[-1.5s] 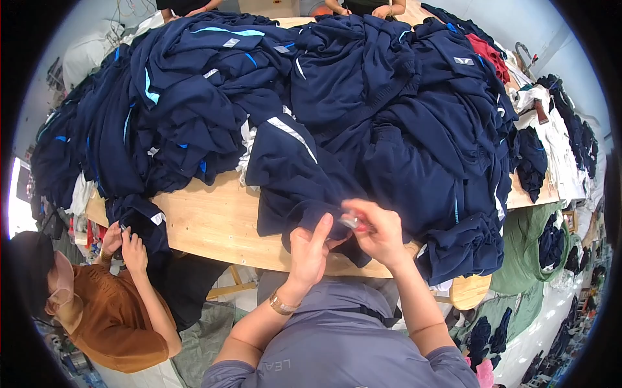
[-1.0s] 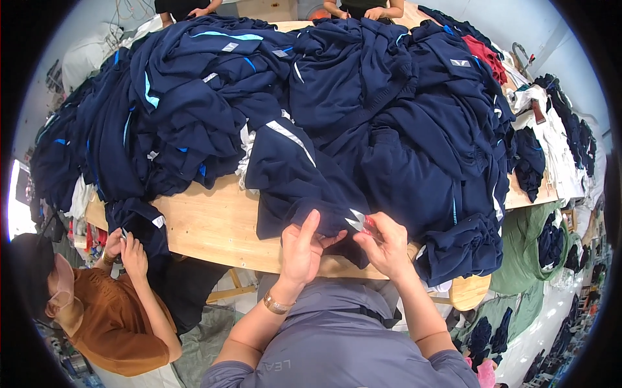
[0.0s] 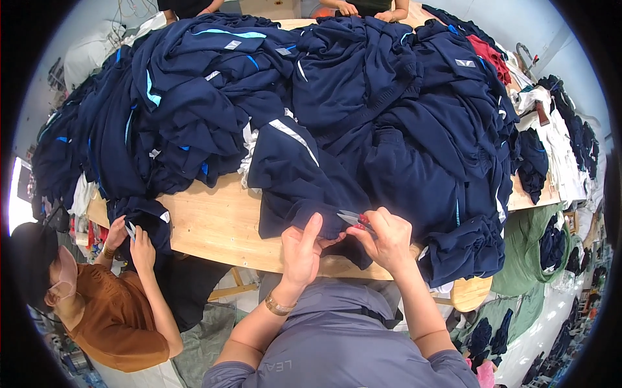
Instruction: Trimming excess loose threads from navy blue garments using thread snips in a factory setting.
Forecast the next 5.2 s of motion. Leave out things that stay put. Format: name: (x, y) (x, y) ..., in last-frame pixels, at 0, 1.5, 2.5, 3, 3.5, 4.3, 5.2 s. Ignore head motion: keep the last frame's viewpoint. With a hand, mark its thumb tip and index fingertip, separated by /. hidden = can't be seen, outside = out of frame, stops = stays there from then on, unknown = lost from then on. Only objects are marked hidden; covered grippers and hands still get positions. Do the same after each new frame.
red-handled thread snips: (357, 220) (366, 216) (359, 221) (366, 220) (358, 227) (358, 229) (363, 276)
left hand: (317, 216)/(333, 218) (312, 208)/(327, 207) (319, 213)/(335, 215) (321, 212)/(336, 212) (322, 220)/(335, 215) (327, 222)/(335, 219) (322, 217)/(331, 210)
right hand: (350, 231)/(367, 220) (356, 226)/(370, 224) (340, 232)/(355, 222) (357, 232)/(368, 230) (347, 237)/(369, 231) (349, 241)/(371, 232) (351, 279)/(353, 268)

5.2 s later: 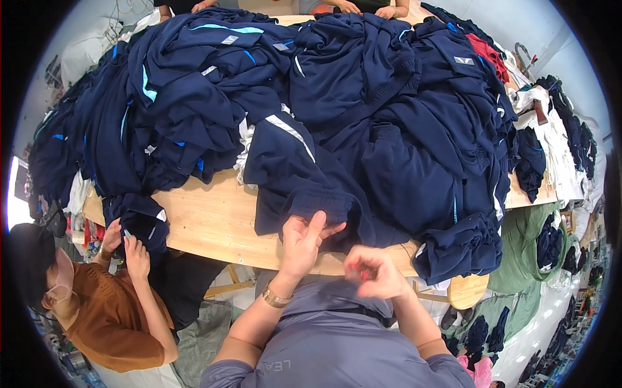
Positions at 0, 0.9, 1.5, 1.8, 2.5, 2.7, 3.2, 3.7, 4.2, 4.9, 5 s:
red-handled thread snips: (361, 274) (356, 226) (356, 226) (355, 226) (367, 223) (353, 232) (378, 190) (373, 180) (376, 180) (362, 192) (369, 189)
navy shorts with white stripe: (303, 186) (303, 188) (304, 187) (303, 188) (303, 188) (304, 186) (307, 189) (318, 198) stops
left hand: (320, 213)/(329, 206) (322, 215)/(331, 210) (322, 216)/(331, 211) (322, 217)/(330, 211) (321, 214)/(332, 213) (312, 209)/(323, 215) (304, 206)/(316, 215) (332, 195)/(327, 187) (293, 178)/(278, 161) (314, 214)/(315, 211) (311, 225)/(314, 216)
right hand: (349, 276)/(350, 266) (349, 239)/(369, 227) (347, 238)/(366, 226) (348, 239)/(367, 225) (344, 231)/(357, 212) (348, 222)/(349, 215) (366, 198)/(368, 210) (361, 188)/(355, 196) (366, 189)/(356, 192) (344, 209)/(342, 206) (352, 203)/(349, 205)

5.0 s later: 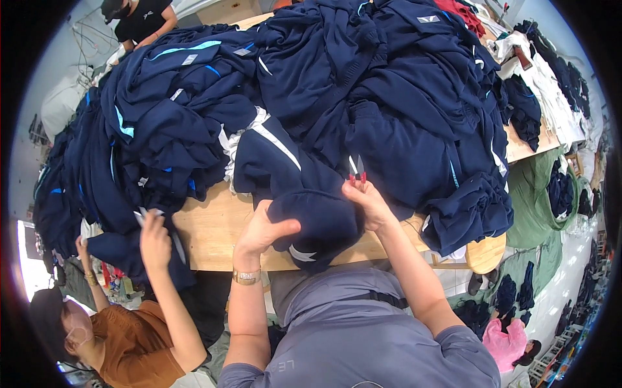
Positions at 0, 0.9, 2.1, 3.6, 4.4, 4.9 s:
red-handled thread snips: (357, 173) (364, 163) (338, 207) (351, 183) (342, 198) (350, 200)
left hand: (303, 221)/(305, 211) (294, 216)/(298, 218) (303, 219)/(306, 222) (284, 209)/(285, 208) (275, 214)/(283, 206) (296, 209)/(292, 197)
right hand: (342, 190)/(339, 192) (356, 178)/(350, 192) (330, 220)/(350, 213) (329, 202)/(329, 196) (322, 217)/(324, 210) (330, 212)/(338, 182)

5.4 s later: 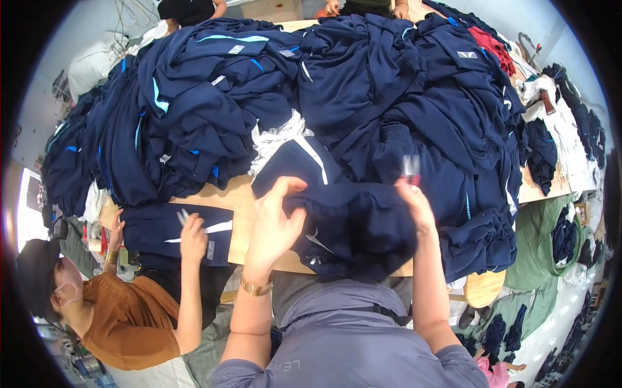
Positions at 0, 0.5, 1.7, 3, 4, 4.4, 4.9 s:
red-handled thread snips: (411, 173) (372, 209) (359, 217) (383, 189) (396, 219) (401, 230) (411, 197)
left hand: (296, 209)/(300, 189) (343, 230)/(341, 216) (338, 231)/(338, 222) (338, 223)/(338, 212) (348, 215)/(346, 196) (326, 219)/(331, 214) (368, 245)/(374, 213)
right hand: (397, 187)/(390, 195) (351, 221)/(353, 214) (354, 233)/(376, 223) (369, 208)/(371, 202) (373, 221)/(383, 212) (389, 232)/(394, 225) (398, 216)/(396, 207)

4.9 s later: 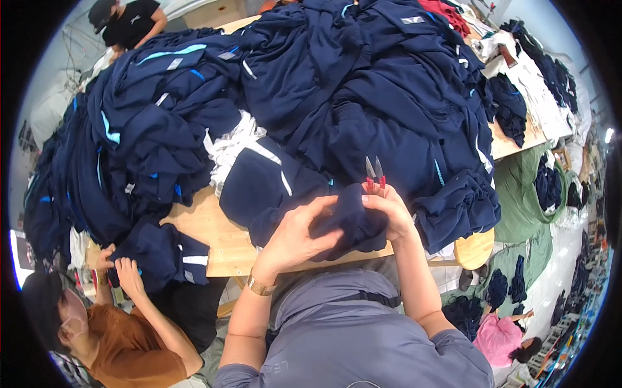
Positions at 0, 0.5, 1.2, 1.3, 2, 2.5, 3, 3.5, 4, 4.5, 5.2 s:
red-handled thread snips: (375, 176) (369, 169) (351, 173) (338, 183) (333, 204) (388, 164) (337, 211) (330, 214) (364, 190) (380, 180) (379, 163)
navy shorts with white stripe: (306, 204) (305, 202) (284, 203) (284, 203) (281, 203) (287, 206) (285, 204) (283, 203) (285, 204) (286, 204) (306, 210)
left hand: (338, 234)/(338, 200) (283, 212)/(277, 200) (287, 215)/(284, 204) (286, 216)/(284, 206) (321, 229)/(312, 215) (302, 216)/(301, 198) (307, 217)/(306, 208) (311, 222)/(309, 210) (285, 212)/(286, 202) (248, 217)/(246, 204) (311, 228)/(306, 203)
right hand: (365, 198)/(361, 189) (361, 182)/(355, 178) (324, 184)/(324, 174) (307, 191)/(310, 171) (320, 219)/(320, 212) (388, 169)/(361, 188) (330, 221)/(350, 218) (323, 227)/(346, 219) (336, 209)/(361, 199) (352, 202)/(365, 197) (366, 175)/(372, 174)

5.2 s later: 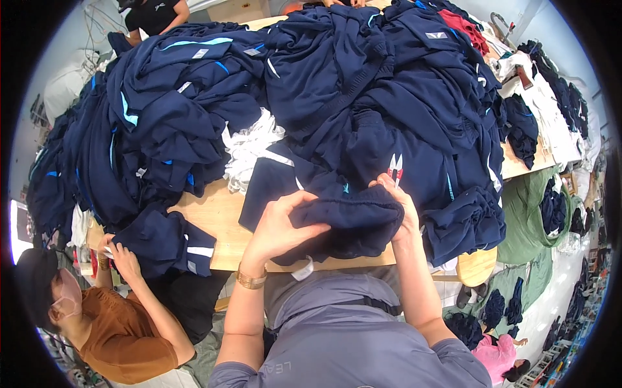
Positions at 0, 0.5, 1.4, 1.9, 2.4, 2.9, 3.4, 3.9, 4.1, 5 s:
red-handled thread snips: (395, 172) (378, 171) (411, 170) (400, 169) (419, 179) (357, 196) (353, 192) (371, 173) (348, 185) (350, 195)
navy shorts with white stripe: (319, 211) (317, 209) (306, 211) (313, 211) (321, 211) (299, 214) (302, 215) stops
left hand: (323, 229)/(320, 204) (330, 226)/(321, 181) (296, 207)/(300, 188) (318, 231)/(312, 205) (290, 197)/(282, 189) (308, 217)/(296, 207) (322, 214)/(317, 205) (324, 220)/(317, 208) (324, 221)/(314, 210) (322, 222)/(319, 209)
right hand: (381, 183)/(387, 182) (358, 186)/(365, 186) (383, 175)/(375, 184) (386, 175)/(385, 185) (403, 182)/(400, 188) (335, 202)/(342, 183) (327, 206)/(328, 200) (339, 191)/(339, 188) (331, 192)/(333, 188) (333, 203)/(337, 188)

